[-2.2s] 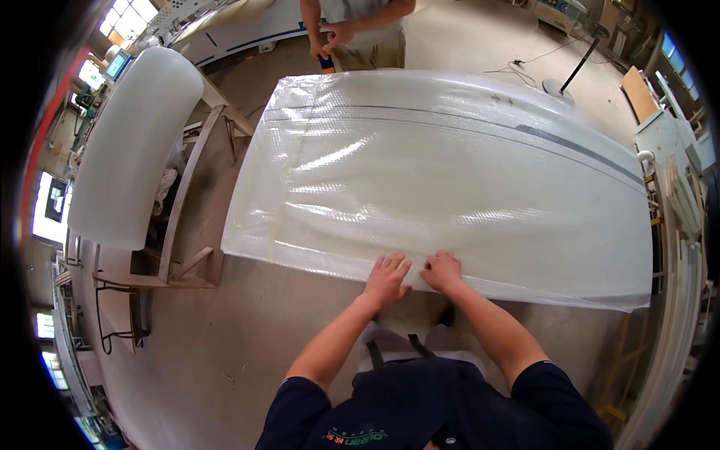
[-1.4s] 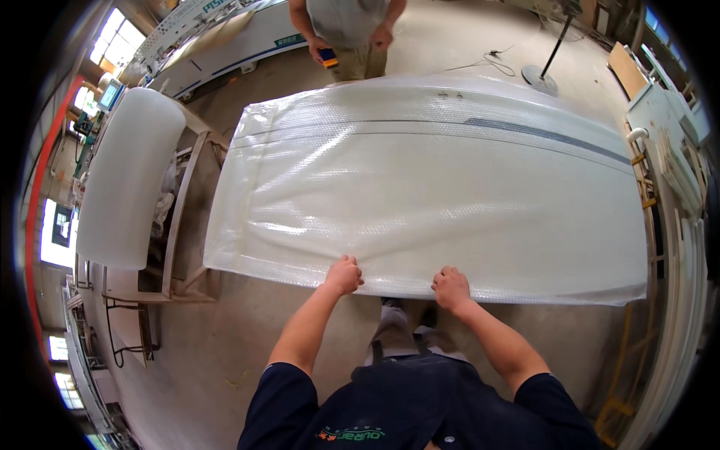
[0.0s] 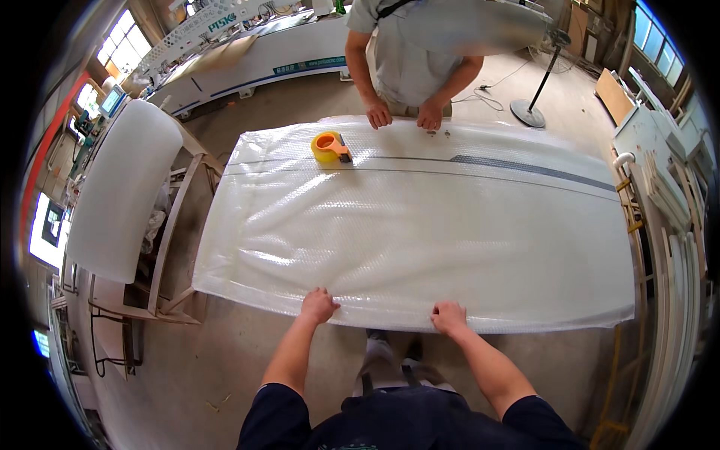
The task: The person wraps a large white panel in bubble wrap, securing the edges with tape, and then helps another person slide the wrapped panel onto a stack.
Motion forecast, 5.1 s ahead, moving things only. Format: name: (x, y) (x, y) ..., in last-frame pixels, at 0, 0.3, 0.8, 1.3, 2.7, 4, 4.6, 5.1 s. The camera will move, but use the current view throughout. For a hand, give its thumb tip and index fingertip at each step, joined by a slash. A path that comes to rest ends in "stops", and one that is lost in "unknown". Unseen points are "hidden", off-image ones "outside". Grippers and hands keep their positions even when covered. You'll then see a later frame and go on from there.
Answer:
large white panel in bubble wrap: (414, 223) (413, 228) (410, 230) (406, 238) (392, 243) (380, 230) (385, 221) (409, 222)
left hand: (339, 306)/(330, 303) (337, 316)/(328, 305) (336, 310)/(330, 306) (338, 306)/(331, 304) (340, 305)/(334, 303) (347, 305)/(340, 297) (224, 285)/(205, 277) (325, 314)/(316, 292)
right hand: (433, 317)/(435, 315) (435, 316)/(434, 316) (436, 316)/(437, 314) (437, 316)/(440, 315) (439, 316)/(448, 310) (442, 309)/(451, 303) (441, 314)/(450, 309) (438, 323)/(448, 319)

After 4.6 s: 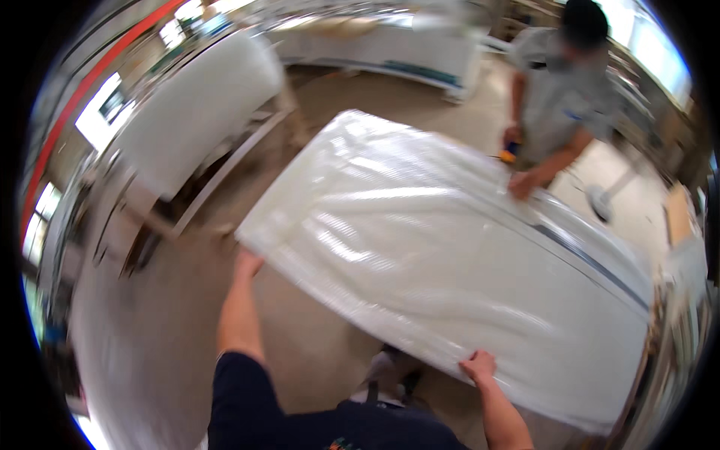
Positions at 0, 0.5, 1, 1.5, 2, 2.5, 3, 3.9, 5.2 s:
large white panel in bubble wrap: (461, 259) (475, 266) (473, 265) (477, 266) (503, 285) (556, 331) (568, 345) (574, 336) (549, 328)
left hand: (277, 248)/(260, 231) (363, 318)/(364, 294) (412, 355)/(431, 345) (455, 315)/(459, 283) (456, 300)/(453, 269) (452, 376)/(464, 351) (533, 419)/(547, 408) (518, 402)/(521, 397) (525, 387)/(520, 384)
right hand: (465, 362)/(475, 360) (459, 369)/(469, 368) (457, 372)/(468, 371) (457, 371)/(465, 370) (450, 365)/(458, 362) (517, 414)/(528, 398) (558, 427)/(563, 417) (576, 411)/(573, 412) (579, 407)/(583, 405)

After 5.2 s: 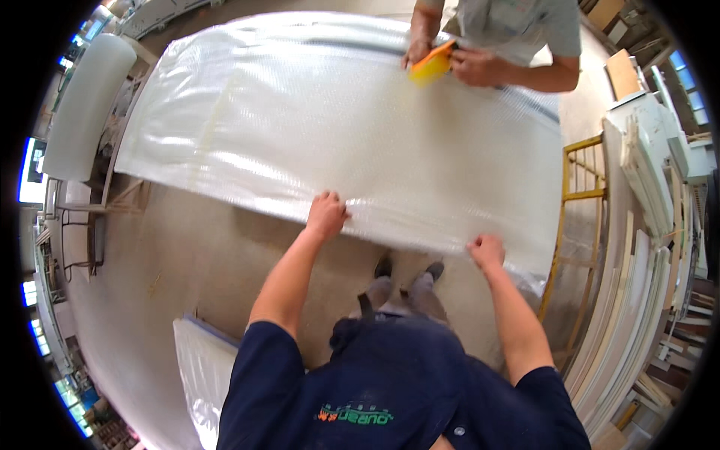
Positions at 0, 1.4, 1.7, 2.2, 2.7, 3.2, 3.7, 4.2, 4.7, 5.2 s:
large white panel in bubble wrap: (354, 137) (340, 121) (341, 125) (336, 132) (317, 131) (330, 123) (343, 124) (338, 129) (343, 117) (345, 123)
left hand: (349, 216)/(341, 213) (354, 215)/(342, 210) (359, 219)/(343, 211) (363, 217)/(349, 207) (366, 216)/(352, 208) (364, 218)/(350, 209) (359, 219)/(344, 209) (360, 217)/(343, 209) (359, 218)/(343, 210) (370, 230)/(375, 216)

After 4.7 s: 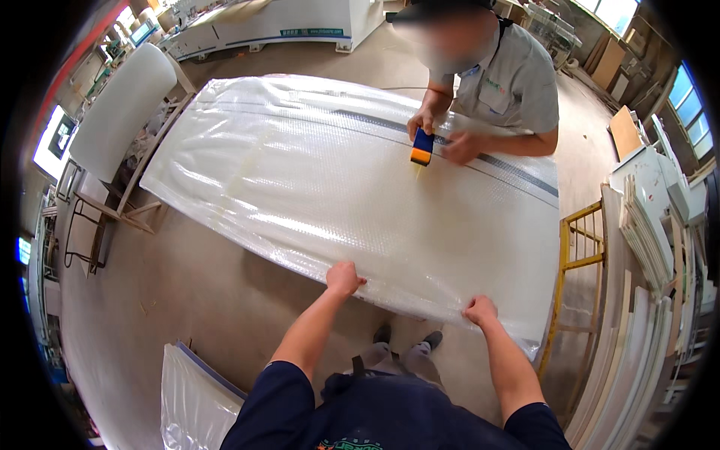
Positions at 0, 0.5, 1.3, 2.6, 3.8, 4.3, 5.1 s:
large white panel in bubble wrap: (360, 189) (362, 194) (356, 190) (444, 231) (428, 241) (426, 241) (441, 248)
left hand: (364, 283)/(351, 274) (373, 295)/(380, 283) (376, 295)/(378, 280) (483, 361)/(484, 363) (510, 368)/(510, 368) (499, 359)/(499, 369) (513, 351)/(507, 362)
right hand: (467, 312)/(470, 310) (464, 313)/(465, 310) (460, 314)/(461, 311) (513, 356)/(511, 351) (522, 352)/(515, 351) (510, 348)/(506, 346) (521, 370)/(524, 370)

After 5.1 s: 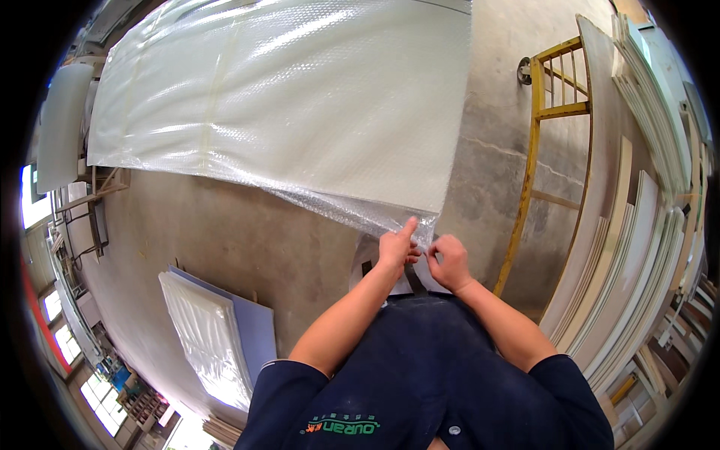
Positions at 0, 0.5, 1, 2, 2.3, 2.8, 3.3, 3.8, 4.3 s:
left hand: (416, 221)/(416, 236) (388, 238)/(390, 246) (383, 240)/(383, 238) (398, 216)/(402, 220) (359, 207)/(347, 210) (348, 195)/(322, 197) (321, 189)/(293, 186) (321, 185)/(295, 184) (324, 189)/(302, 184)
right hand: (431, 252)/(435, 253) (432, 230)/(425, 231) (425, 222)/(418, 226) (419, 230)/(418, 217) (415, 221)/(419, 217) (422, 205)/(448, 183) (438, 196)/(432, 194) (425, 195)/(437, 178) (419, 201)/(437, 179)

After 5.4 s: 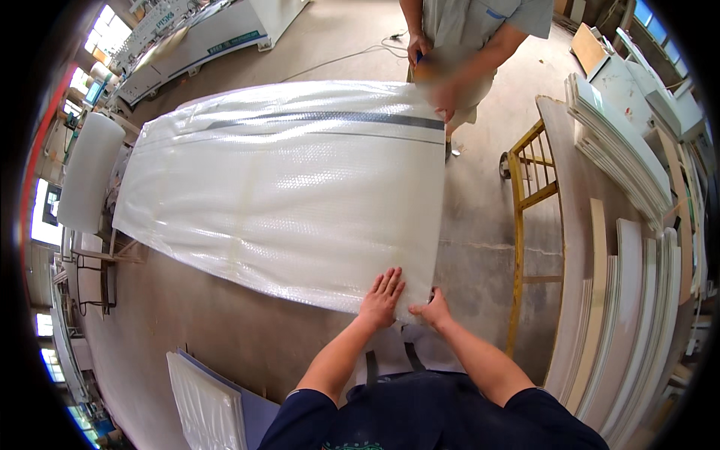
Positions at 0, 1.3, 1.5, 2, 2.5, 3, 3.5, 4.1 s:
large white panel in bubble wrap: (287, 191) (244, 208) (244, 208) (244, 208) (284, 154) (248, 185) (248, 182) (247, 175)
right hand: (410, 308)/(428, 289) (404, 255)/(418, 217) (391, 264)/(402, 227) (399, 254)/(410, 220) (404, 153)/(414, 125) (411, 149)/(413, 123) (410, 106)/(412, 100) (412, 97)/(413, 112)

